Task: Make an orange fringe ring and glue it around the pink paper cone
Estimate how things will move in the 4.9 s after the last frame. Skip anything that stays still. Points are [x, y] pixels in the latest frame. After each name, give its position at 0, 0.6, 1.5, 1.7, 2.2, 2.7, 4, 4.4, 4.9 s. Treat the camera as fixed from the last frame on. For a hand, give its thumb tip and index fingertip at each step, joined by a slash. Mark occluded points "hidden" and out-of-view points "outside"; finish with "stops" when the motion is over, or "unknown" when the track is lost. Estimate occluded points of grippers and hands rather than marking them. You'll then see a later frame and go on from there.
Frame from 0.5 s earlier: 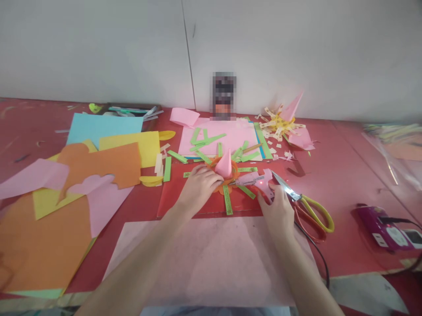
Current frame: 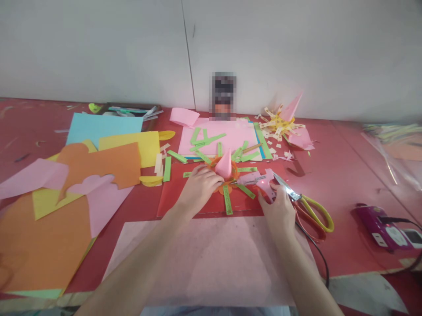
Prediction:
pink hot glue gun: [261, 181] [264, 181] [267, 180] [269, 179] [273, 178] [274, 178] [270, 180] [273, 178] [269, 179]
left hand: [222, 182]/[222, 185] [226, 183]/[227, 184] [226, 183]/[226, 185] [226, 181]/[226, 179] [229, 156]/[228, 146] [229, 155]/[231, 149] [222, 175]/[219, 173] [227, 159]/[227, 155] [226, 171]/[227, 170]
right hand: [261, 193]/[269, 187] [262, 192]/[271, 187] [266, 192]/[274, 187] [267, 191]/[276, 186] [269, 190]/[279, 185] [269, 190]/[278, 184] [264, 190]/[277, 186] stops

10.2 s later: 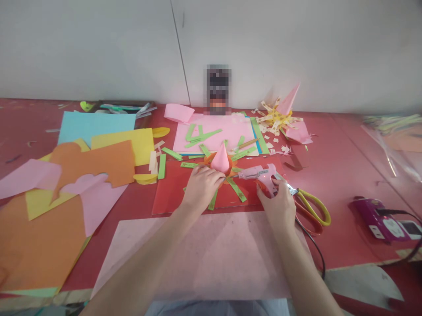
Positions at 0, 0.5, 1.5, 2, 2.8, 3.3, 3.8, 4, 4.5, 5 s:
pink hot glue gun: [264, 176] [314, 169] [326, 183] stops
left hand: [223, 178]/[224, 181] [217, 172]/[219, 171] [206, 168]/[209, 167] [221, 179]/[222, 178] stops
right hand: [261, 187]/[271, 182] [304, 180]/[318, 182] [243, 162]/[239, 163] [245, 163]/[242, 165] [243, 165]/[240, 168] [243, 165]/[240, 168] [243, 166]/[240, 168] [242, 166]/[239, 169] [231, 179]/[231, 179] [235, 173]/[237, 177]

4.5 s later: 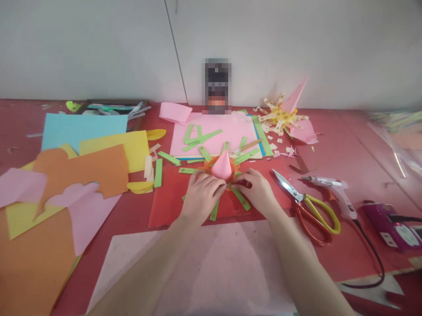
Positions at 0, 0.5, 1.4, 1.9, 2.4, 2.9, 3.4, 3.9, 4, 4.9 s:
right hand: [234, 186]/[234, 185] [238, 179]/[240, 183] [242, 182]/[242, 184] [244, 182]/[245, 184] [250, 174]/[251, 177] [253, 169]/[251, 181] [235, 189]/[237, 191] [237, 192]/[241, 194] stops

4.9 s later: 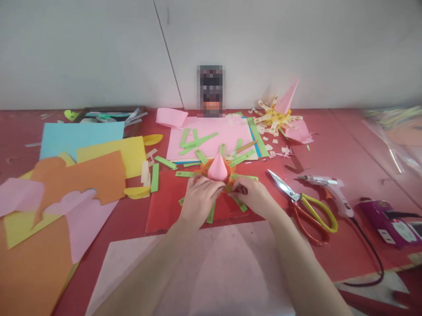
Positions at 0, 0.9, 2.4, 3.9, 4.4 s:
pink paper cone with orange fringe and green strips: [218, 169] [218, 169] [209, 191] [207, 181] [213, 195]
left hand: [222, 187]/[224, 188] [222, 188]/[224, 187] [200, 186]/[200, 169] [212, 205]/[215, 196] [213, 211]/[220, 204]
right hand: [234, 193]/[237, 195] [233, 193]/[236, 194] [266, 163]/[256, 164] [264, 181]/[259, 191] [251, 172]/[249, 172]

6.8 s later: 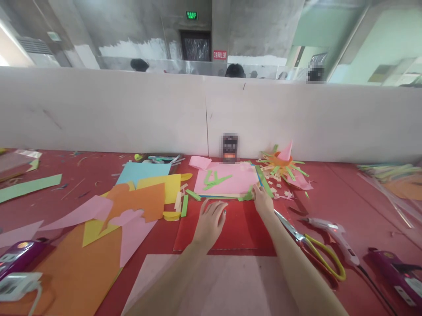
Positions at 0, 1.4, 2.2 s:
left hand: [222, 211]/[228, 203] [245, 200]/[243, 192] [218, 179]/[217, 178]

